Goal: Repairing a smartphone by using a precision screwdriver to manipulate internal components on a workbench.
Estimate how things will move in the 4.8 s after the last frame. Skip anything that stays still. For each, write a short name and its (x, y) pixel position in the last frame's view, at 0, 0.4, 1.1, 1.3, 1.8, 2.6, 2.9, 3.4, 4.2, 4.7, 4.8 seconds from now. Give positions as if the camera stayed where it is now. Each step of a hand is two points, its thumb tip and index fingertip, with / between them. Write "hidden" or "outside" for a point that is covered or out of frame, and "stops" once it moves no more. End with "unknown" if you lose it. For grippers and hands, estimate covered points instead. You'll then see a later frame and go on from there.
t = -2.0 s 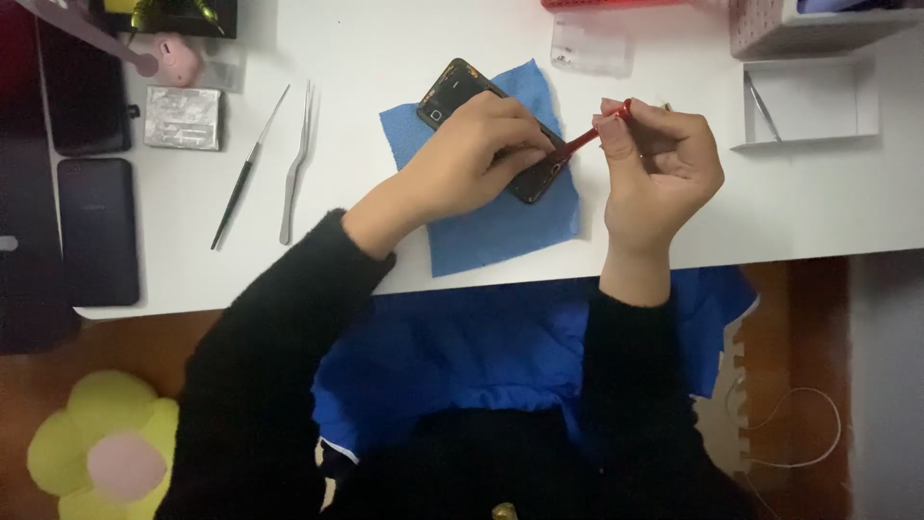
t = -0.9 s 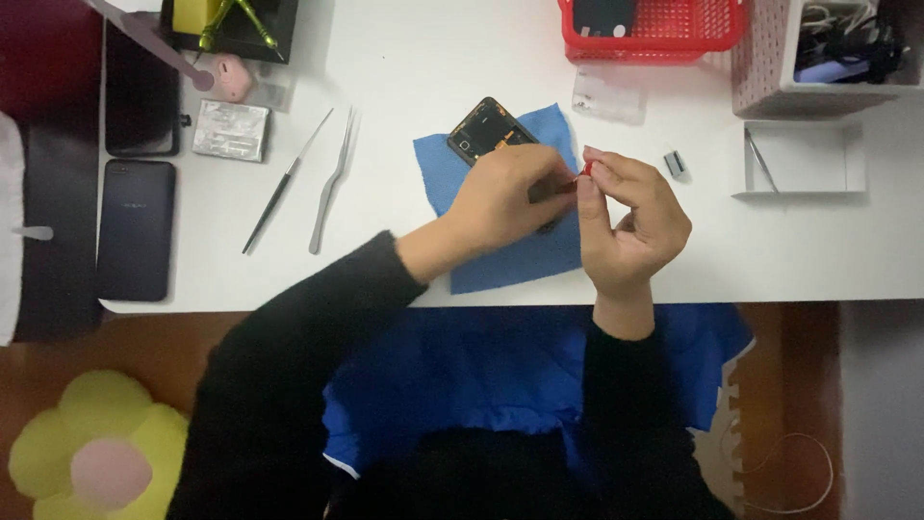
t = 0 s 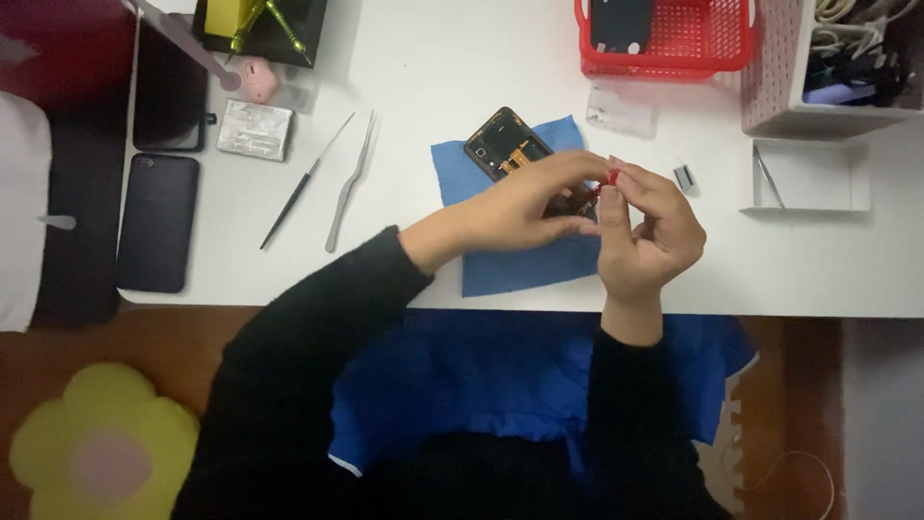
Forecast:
red precision screwdriver: (599, 189) (597, 190) (598, 191) (603, 184) (604, 188) (595, 193) (600, 191) (600, 191) (597, 192) (610, 195) (631, 192)
left hand: (599, 231)/(624, 184) (589, 217)/(591, 199) (601, 229)/(610, 181) (584, 216)/(603, 202) (596, 219)/(621, 195) (590, 218)/(593, 192) (590, 214)/(609, 198) (589, 214)/(600, 199) (581, 208)/(597, 199) (571, 198)/(573, 192) (567, 209)/(567, 201)
right hand: (611, 180)/(617, 179) (609, 183)/(614, 182) (615, 183)/(621, 182) (615, 182)/(619, 182) (619, 183)/(622, 180) (613, 184)/(617, 184) (614, 184)/(619, 183) (614, 187)/(619, 185) (614, 186)/(615, 185) (625, 185)/(651, 185) (657, 180)/(685, 185)

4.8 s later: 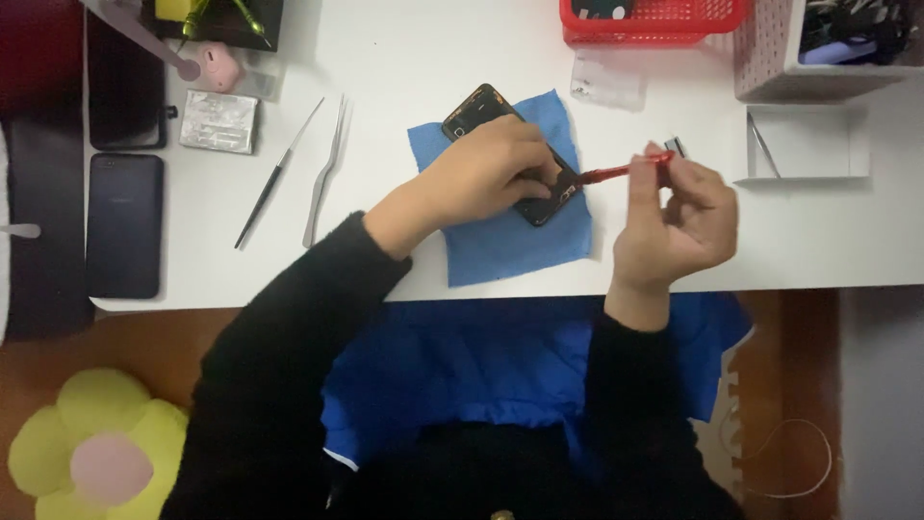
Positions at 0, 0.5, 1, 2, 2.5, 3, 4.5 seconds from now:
left hand: (551, 191)/(551, 182) (546, 188)/(540, 176) (553, 188)/(545, 173) (564, 184)/(561, 174) (555, 187)/(565, 176) (564, 178)/(550, 169) (540, 214)/(561, 200)

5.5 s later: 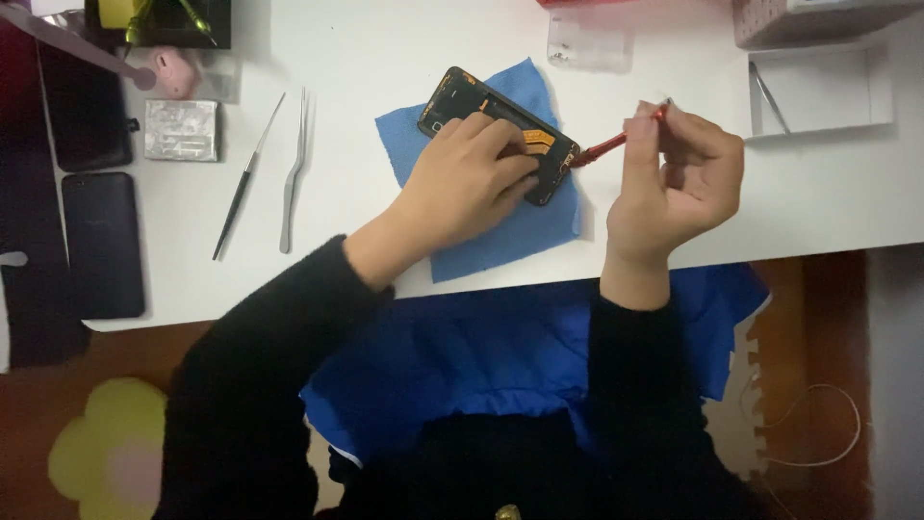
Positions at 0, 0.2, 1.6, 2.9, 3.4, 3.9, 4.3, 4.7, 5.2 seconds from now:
red precision screwdriver: (612, 143) (601, 132) (611, 135) (700, 121) hidden hidden hidden hidden hidden
small silver metal block: (661, 108) (661, 108) (661, 108) (661, 108) (610, 119) (551, 132) (554, 143) (547, 147) (548, 131)
left hand: (525, 178)/(526, 167) (529, 186)/(531, 167) (540, 198)/(537, 150) (529, 182)/(514, 158) (521, 171)/(508, 158) (517, 166)/(512, 162) (530, 166)/(524, 155) (535, 153)/(538, 137) (541, 128)/(547, 122)
right hand: (642, 115)/(664, 115) (630, 112)/(653, 122) (646, 111)/(663, 123) (657, 125)/(687, 95) (619, 135)/(626, 122) (570, 136)/(573, 134) (581, 117)/(574, 145) (567, 124)/(561, 151) (632, 107)/(607, 110)

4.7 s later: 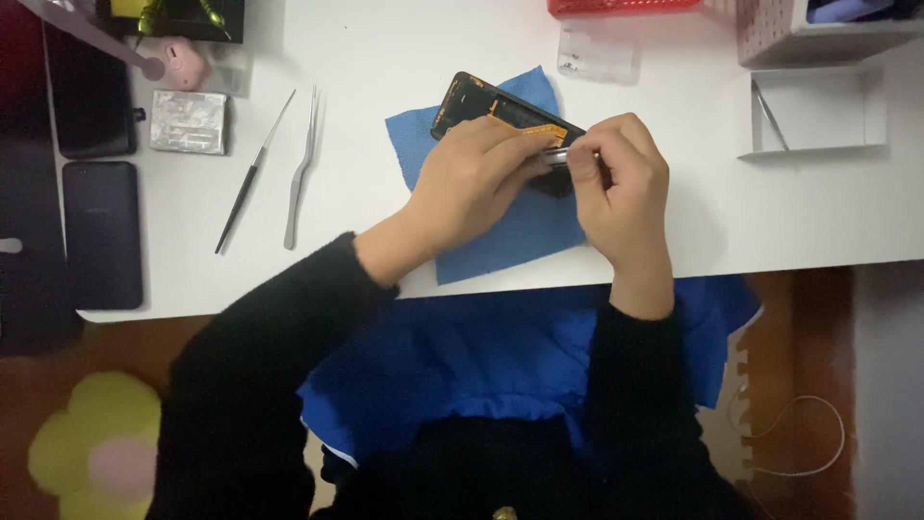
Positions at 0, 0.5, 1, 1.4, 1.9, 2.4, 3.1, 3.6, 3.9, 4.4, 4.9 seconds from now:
red precision screwdriver: hidden hidden (650, 150) (645, 147) (634, 165) (624, 143) (602, 138) (587, 134) (579, 131) (685, 135) (637, 150)
small silver metal block: (559, 155) (555, 137) (555, 132) (552, 134) (554, 124) (568, 148) (486, 48) (480, 29) (519, 116) (644, 133) (640, 133)
left hand: (543, 159)/(547, 144) (549, 135)/(555, 129) (544, 129)/(542, 130) (540, 128)/(542, 124) (535, 117)/(550, 111) (551, 139)/(566, 141) (476, 50)/(485, 43) (462, 48)/(465, 15) (534, 129)/(535, 110) (535, 189)/(542, 121) (539, 174)/(538, 125)
right hand: (577, 133)/(569, 159) (641, 118)/(615, 120) (633, 115)/(613, 120) (630, 117)/(609, 119) (592, 131)/(593, 114) (563, 145)/(570, 148) (586, 76)/(595, 78) (617, 33)/(626, 23) (540, 117)/(536, 104) (653, 121)/(657, 96) (704, 116)/(690, 111)

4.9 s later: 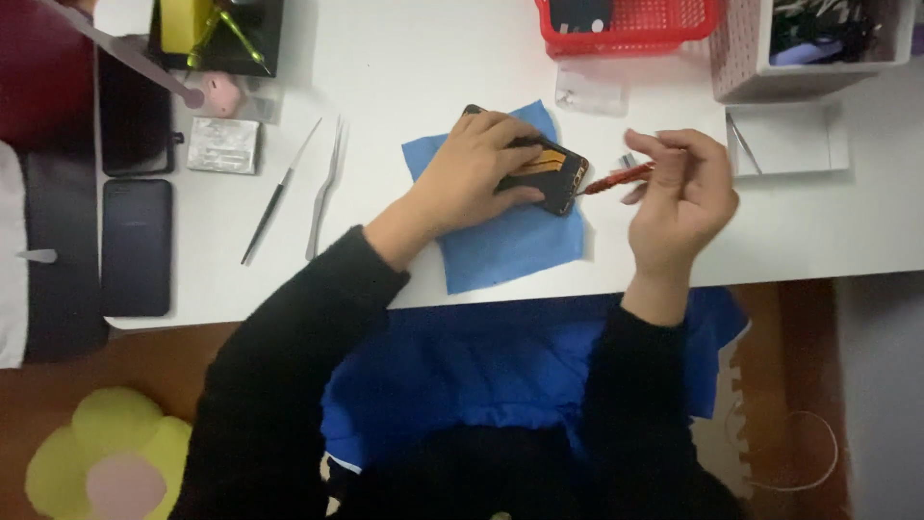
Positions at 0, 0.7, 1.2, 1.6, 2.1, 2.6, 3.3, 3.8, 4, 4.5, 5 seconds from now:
red precision screwdriver: (627, 175) (610, 175) (605, 172) (599, 155) (600, 157) (598, 155) (611, 155) (610, 156) (604, 157) stops
right hand: (682, 145)/(670, 142) (646, 143)/(629, 141) (595, 156)/(612, 127) (579, 161)/(601, 110) (575, 160)/(606, 108) (572, 162)/(597, 111) (587, 158)/(619, 110) (587, 160)/(619, 112) (593, 167)/(619, 105) (582, 167)/(598, 113) (575, 173)/(600, 117)

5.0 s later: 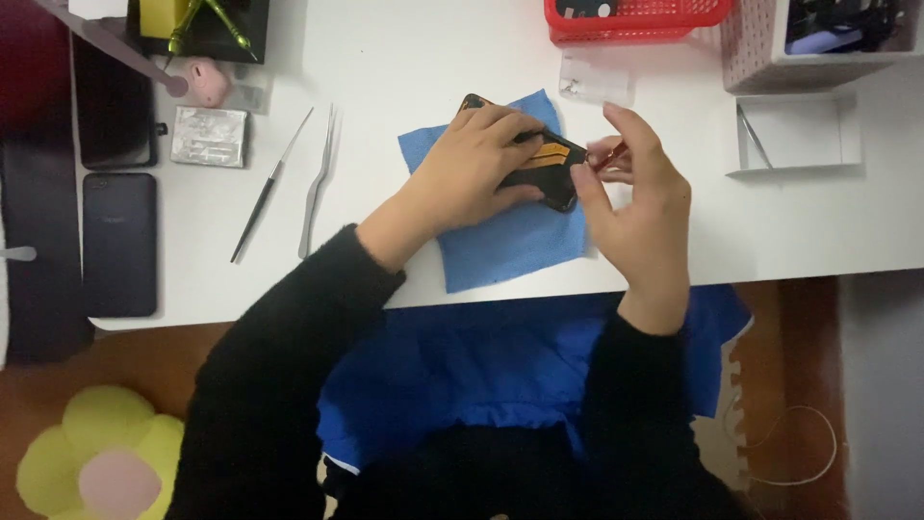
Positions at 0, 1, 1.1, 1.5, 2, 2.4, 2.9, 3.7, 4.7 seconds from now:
red precision screwdriver: (611, 156) (615, 151) (604, 155) (629, 153) (684, 145) (682, 150) (686, 150) (683, 149) (691, 151)
left hand: (540, 195)/(536, 149) (541, 197)/(543, 142) (540, 195)/(539, 146) (539, 194)/(546, 132) (573, 177)/(573, 175) (586, 178)/(571, 172) (586, 172)/(571, 169) (596, 182)/(574, 166) (594, 171)/(583, 166)
right hand: (582, 166)/(611, 107) (598, 144)/(613, 118) (609, 148)/(617, 112) (634, 137)/(663, 111) (699, 124)/(740, 99) (692, 128)/(727, 95) (697, 129)/(726, 96) (695, 124)/(723, 94) (699, 124)/(732, 97)

